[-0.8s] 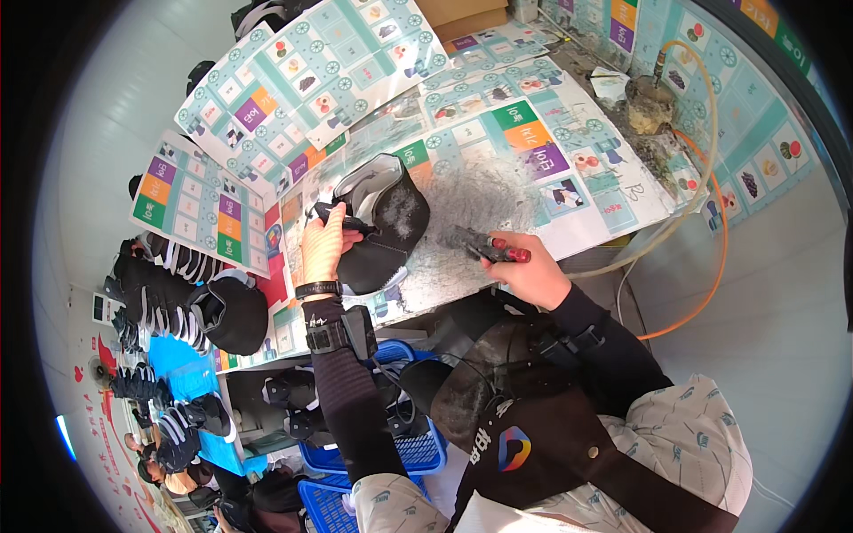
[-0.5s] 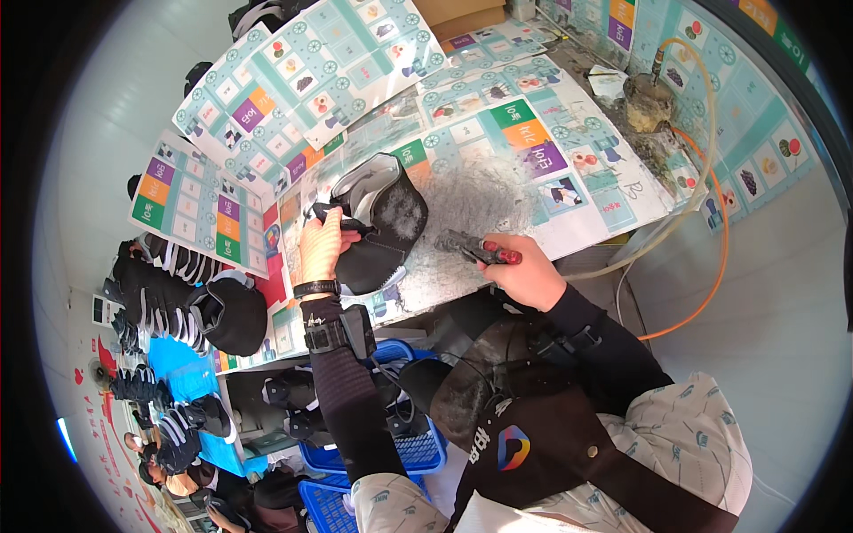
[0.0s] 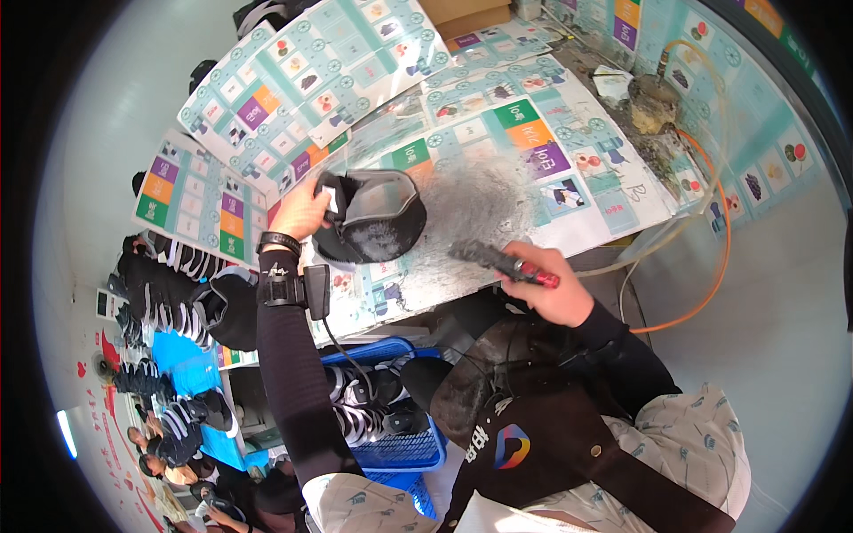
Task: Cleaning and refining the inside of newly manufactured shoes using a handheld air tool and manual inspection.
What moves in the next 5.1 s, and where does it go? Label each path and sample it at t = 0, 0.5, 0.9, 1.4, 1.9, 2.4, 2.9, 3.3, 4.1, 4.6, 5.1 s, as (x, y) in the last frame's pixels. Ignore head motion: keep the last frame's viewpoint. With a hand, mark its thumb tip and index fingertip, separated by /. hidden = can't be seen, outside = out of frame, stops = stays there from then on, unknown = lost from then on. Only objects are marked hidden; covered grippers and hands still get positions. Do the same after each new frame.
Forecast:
black shoe upper: (371, 216) (379, 215) (358, 205) (385, 222) (372, 205) (382, 215) (384, 216) (329, 216) (311, 458) (304, 463) (264, 465)
red and black air spray gun: (505, 264) (501, 263) (524, 246) (493, 300) (520, 255) (488, 274) (498, 261) (514, 217) (533, 182) stops
left hand: (326, 188)/(328, 181) (348, 194)/(336, 198) (317, 180)/(314, 168) (348, 195)/(347, 181) (334, 181)/(340, 166) (349, 192)/(355, 180) (350, 194)/(356, 181) (287, 206)/(287, 196) (311, 482)/(316, 482) (304, 481)/(311, 483) (262, 472)/(276, 480)
right hand: (510, 281)/(506, 264) (507, 276)/(509, 264) (523, 266)/(521, 246) (504, 310)/(500, 294) (523, 275)/(517, 246) (493, 288)/(492, 272) (505, 276)/(504, 267) (520, 232)/(507, 210) (472, 241)/(446, 224) (462, 247)/(439, 237) (462, 239)/(447, 231)

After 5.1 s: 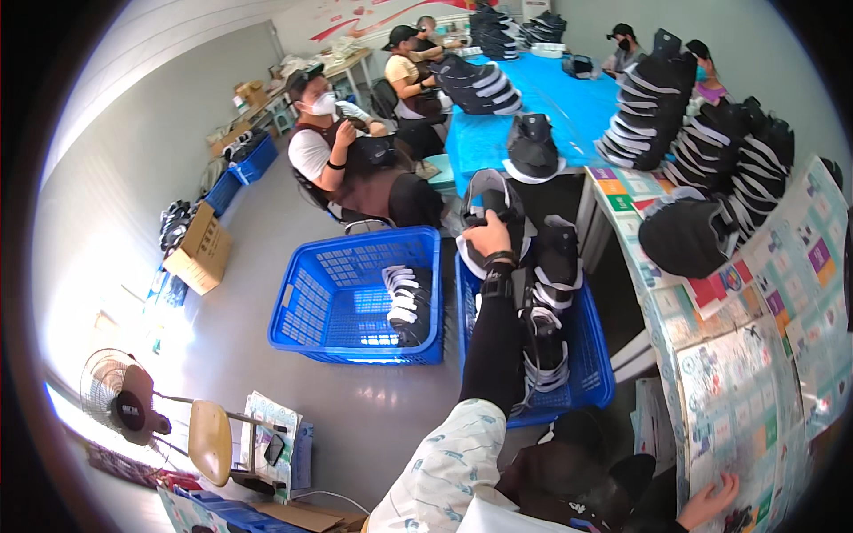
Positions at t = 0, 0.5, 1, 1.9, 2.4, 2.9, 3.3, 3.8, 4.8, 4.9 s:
black shoe upper: (494, 213) (502, 167) (506, 147) (496, 145) (499, 148) (502, 151) stops
black shoe upper: (688, 236) (688, 236) (688, 236) (688, 236) (688, 236) (688, 236) (703, 239) (705, 246) (705, 241) (708, 239)
left hand: (484, 208)/(471, 222) (501, 166)/(490, 180) (498, 142)/(487, 158) (505, 169)/(493, 147) (551, 114)/(539, 78) (753, 221)/(737, 149) (717, 246)/(726, 242) stops
right hand: (717, 486)/(727, 475) (724, 478)/(726, 474) (718, 477)/(721, 477) (711, 490)/(722, 480) (705, 492)/(718, 484) (708, 485)/(720, 475) (707, 486)/(717, 478) (708, 464)/(720, 450) (683, 275)/(678, 274) (689, 275)/(683, 273)

